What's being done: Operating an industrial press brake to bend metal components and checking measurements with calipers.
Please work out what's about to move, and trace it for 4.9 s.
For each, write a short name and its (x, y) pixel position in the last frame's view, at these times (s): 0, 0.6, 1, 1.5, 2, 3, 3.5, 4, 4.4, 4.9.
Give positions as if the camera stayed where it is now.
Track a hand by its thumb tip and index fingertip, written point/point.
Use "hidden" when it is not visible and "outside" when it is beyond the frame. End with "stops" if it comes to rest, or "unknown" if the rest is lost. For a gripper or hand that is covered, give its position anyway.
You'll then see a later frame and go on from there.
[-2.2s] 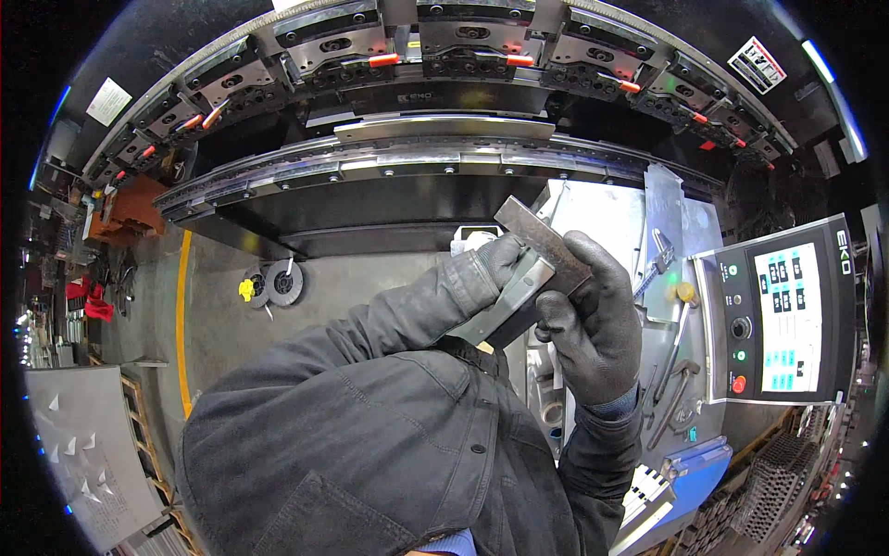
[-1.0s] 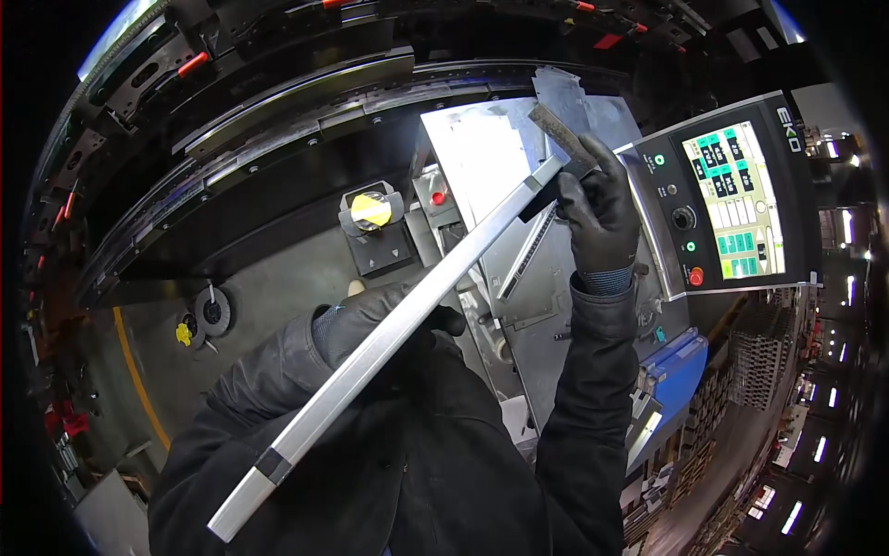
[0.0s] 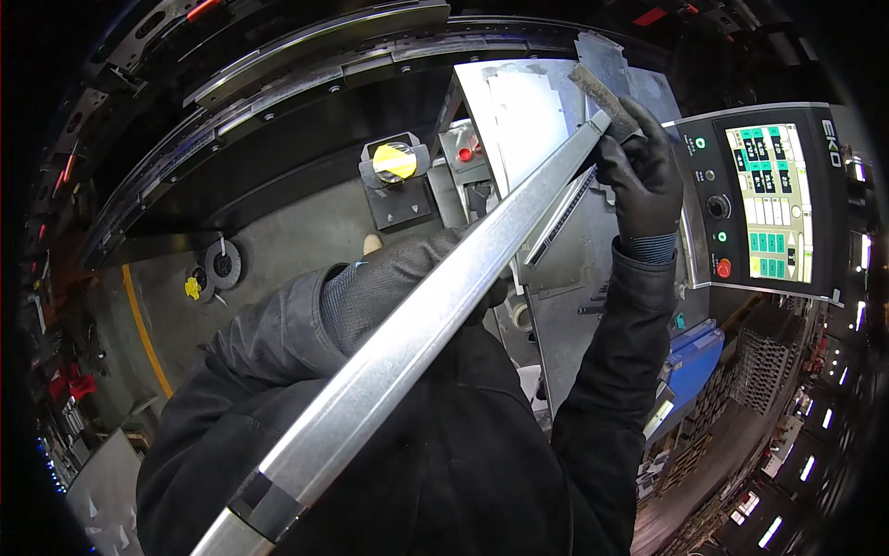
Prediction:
bent sheet metal panel: (465, 271) (458, 270) (464, 254) (478, 262) (500, 253) (504, 231) (485, 209) (424, 220) (427, 218) (434, 218)
dark steel try square: (606, 106) (599, 107) (610, 103) (565, 103) (566, 100) (522, 101) (616, 86) (380, 158) (388, 158) (399, 162)
left hand: (455, 250)/(504, 254) (375, 259)/(444, 222) (466, 213)/(504, 233) (480, 194)/(524, 212) (497, 195)/(534, 213) (507, 158)/(534, 174) (484, 134)/(515, 158) (427, 235)/(460, 169) (425, 233)/(443, 173) (440, 222)/(444, 172)
right hand: (608, 142)/(624, 100) (600, 141)/(617, 99) (609, 141)/(632, 99) (569, 156)/(589, 97) (569, 151)/(587, 97) (539, 163)/(558, 87) (590, 167)/(632, 75) (427, 243)/(422, 117) (429, 244)/(425, 128) (443, 228)/(431, 123)

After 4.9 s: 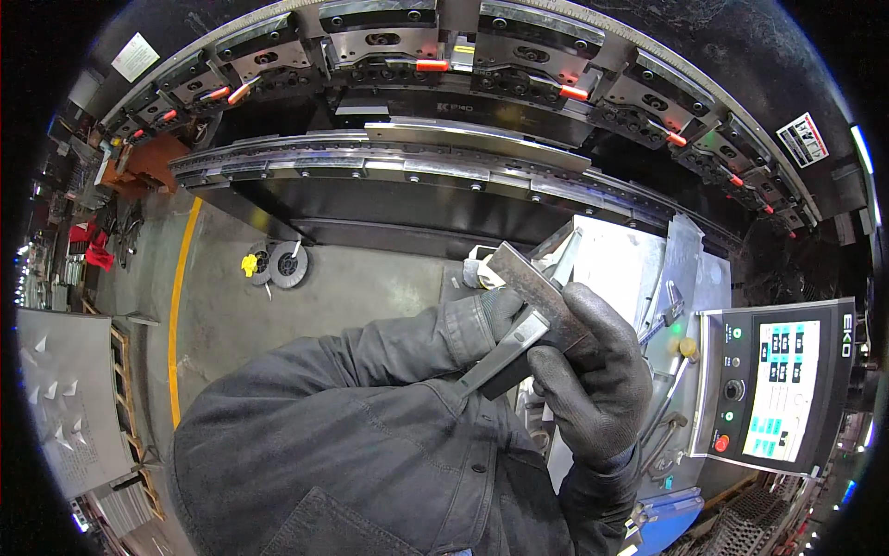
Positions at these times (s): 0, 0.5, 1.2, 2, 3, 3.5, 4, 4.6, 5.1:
bent sheet metal panel: (520, 335) (519, 325) (512, 325) (519, 320) (504, 283) (514, 357) (525, 359) (540, 361) (536, 357)
dark steel try square: (542, 297) (546, 283) (527, 294) (552, 327) (692, 316) (691, 280) (692, 286) (710, 321) (699, 323)
left hand: (524, 340)/(540, 303) (544, 326)/(557, 297) (541, 310)/(552, 284) (539, 255)/(559, 257) (528, 261)/(552, 259) (484, 355)/(553, 324) unknown
right hand: (547, 352)/(575, 284) (552, 336)/(574, 272) (536, 346)/(549, 288) (533, 375)/(514, 353) (661, 352)/(677, 317) (649, 310)/(681, 285) (665, 319)/(683, 301) (686, 355)/(702, 332) (674, 354)/(686, 332)

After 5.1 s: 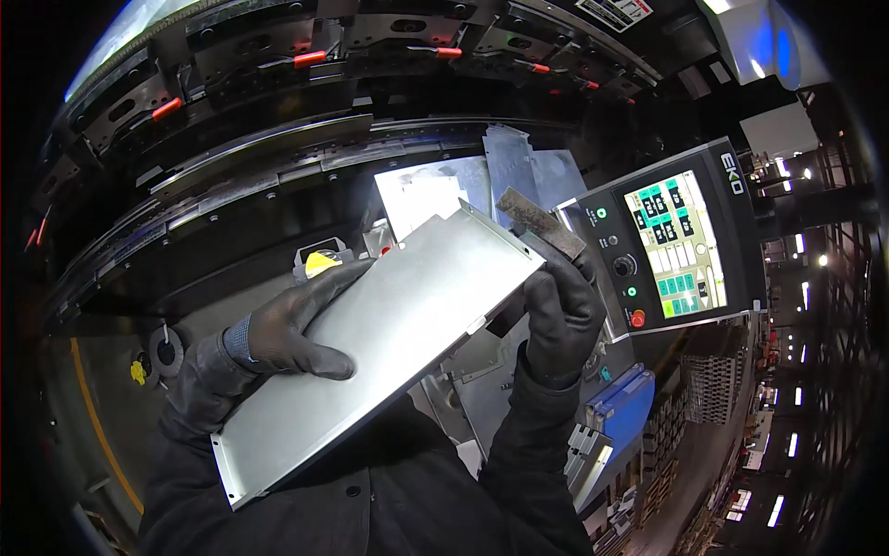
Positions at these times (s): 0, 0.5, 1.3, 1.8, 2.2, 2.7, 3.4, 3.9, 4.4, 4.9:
bent sheet metal panel: (382, 341) (312, 285) (289, 249) (289, 286) (282, 313) (276, 309) (261, 278) (280, 283) stops
dark steel try square: (543, 227) (528, 236) (512, 251) (406, 232) (372, 256) (375, 287) (569, 342) (576, 323) stops
left hand: (338, 373)/(364, 265) (317, 257)/(331, 223) (264, 281)/(277, 265) (234, 305)/(246, 279) (233, 316)/(236, 292) (231, 303)/(235, 283) (237, 292)/(241, 268) (257, 296)/(266, 268) unknown
right hand: (524, 273)/(529, 244) (560, 257)/(550, 237) (543, 260)/(536, 238) (427, 293)/(435, 237) (397, 356)/(404, 273) (391, 354)/(382, 309) (562, 319)/(571, 306) (647, 295)/(673, 296) (656, 295)/(680, 297) (648, 304)/(669, 303)

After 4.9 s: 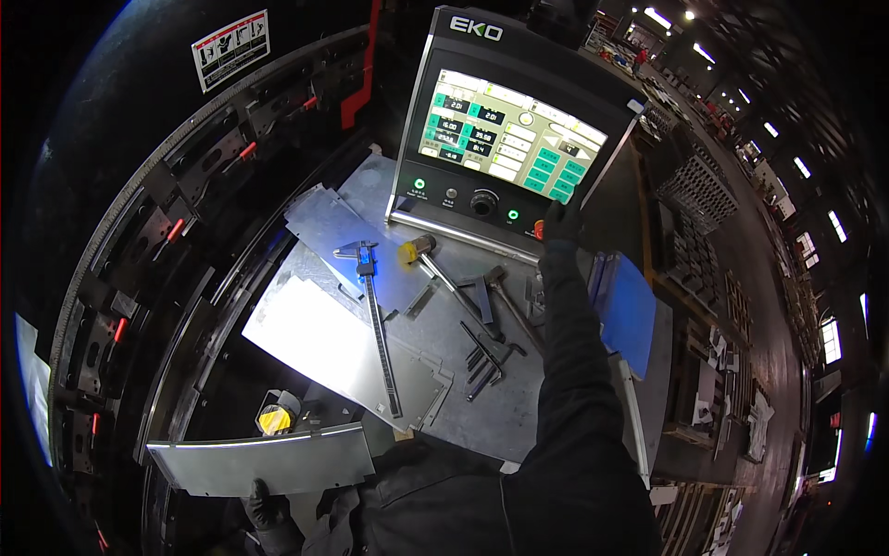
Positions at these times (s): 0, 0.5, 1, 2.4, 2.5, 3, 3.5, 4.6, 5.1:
bent sheet metal panel: (264, 461) (254, 464) (271, 439) (217, 373) (208, 378) (214, 371) (210, 374) (214, 367) (206, 373)
left hand: (251, 482)/(242, 461) (236, 479)/(228, 462) (240, 467)/(223, 447) (182, 415)/(187, 425) (174, 428)/(183, 437) (177, 429)/(177, 443) (175, 426)/(185, 434) (172, 427)/(175, 435) (169, 431)/(171, 437)
right hand: (557, 198)/(575, 178) (501, 226)/(512, 206) (318, 398)/(285, 372) (252, 283)/(262, 289) (238, 295)/(249, 301) (242, 290)/(252, 297) (235, 294)/(244, 299) (250, 287)/(258, 294) (231, 293)/(241, 299)

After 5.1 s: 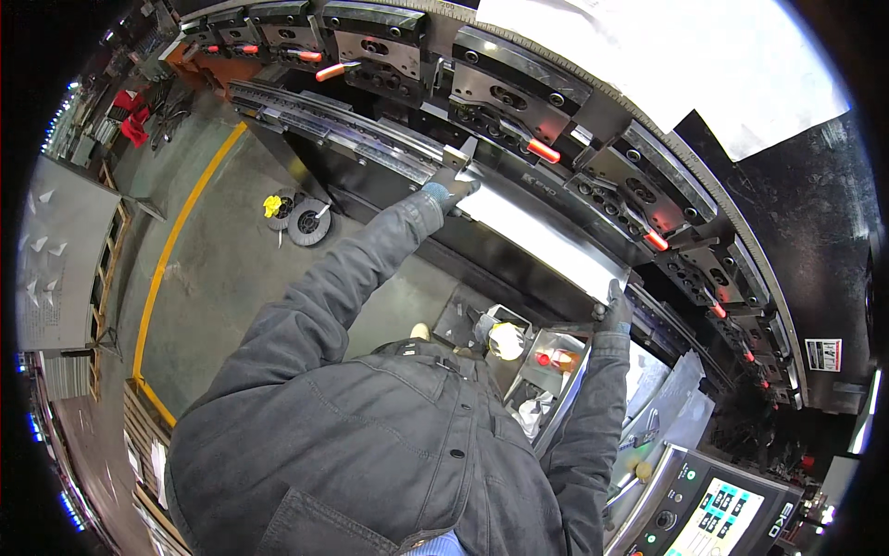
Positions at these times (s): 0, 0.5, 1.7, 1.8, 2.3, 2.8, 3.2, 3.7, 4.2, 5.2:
bent sheet metal panel: (542, 239) (546, 224) (539, 250) (544, 275) (490, 330) (480, 331) (493, 344) (504, 366) (510, 361) (511, 346)
dark steel try square: hidden hidden hidden hidden (591, 509) (591, 509) (591, 509) (591, 509) (591, 509) (586, 475)
digital caliper: (622, 439) (622, 439) (622, 439) (622, 439) (622, 439) (622, 439) (622, 439) (584, 439) (603, 468) (562, 456)
left hand: (478, 180)/(462, 170) (463, 138)/(455, 155) (450, 187)/(455, 183) (451, 208)/(468, 202) (499, 294)/(512, 298) (509, 312)/(518, 309) (527, 330)/(525, 323) (533, 357)/(539, 351) (534, 355)/(536, 352) (537, 332)/(533, 343)
right hand: (616, 275)/(608, 281) (654, 276)/(630, 278) (617, 323)/(613, 317) (607, 362)/(605, 353) (521, 468)/(536, 459) (547, 493)/(564, 498) (582, 494)/(596, 499) (578, 419)/(585, 431) (581, 455)/(588, 455) (592, 478)/(595, 481)

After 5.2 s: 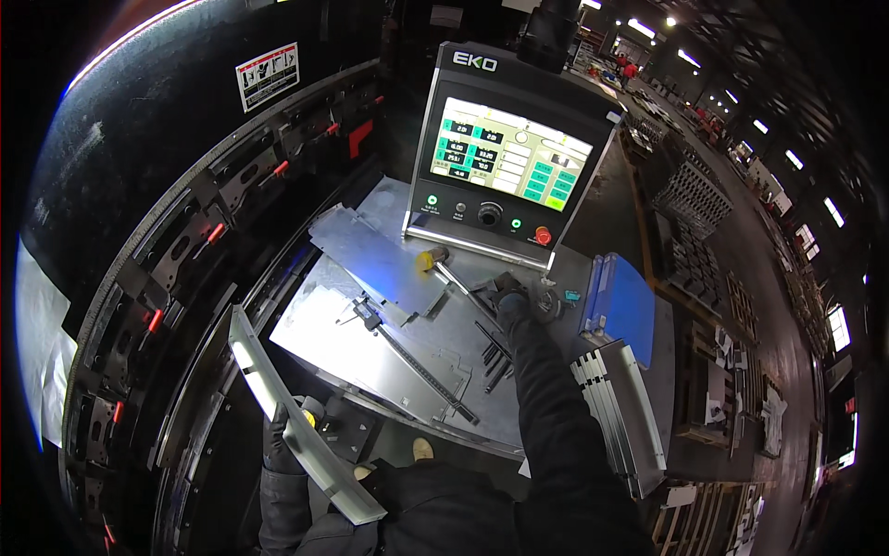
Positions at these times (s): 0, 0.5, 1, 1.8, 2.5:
bent sheet metal panel: (294, 424) (338, 392) (356, 395) (356, 394) (326, 418)
dark steel try square: (490, 289) (419, 275) (305, 343) (303, 362) (285, 372)
left hand: (275, 402)/(294, 400) (322, 360)/(334, 353) (324, 348)/(345, 346) (328, 333)/(348, 333) (325, 372)/(341, 358)
right hand: (491, 282)/(496, 277) (424, 298)/(420, 253) (336, 368)/(312, 326) (331, 400)/(297, 344) (319, 410)/(281, 357)

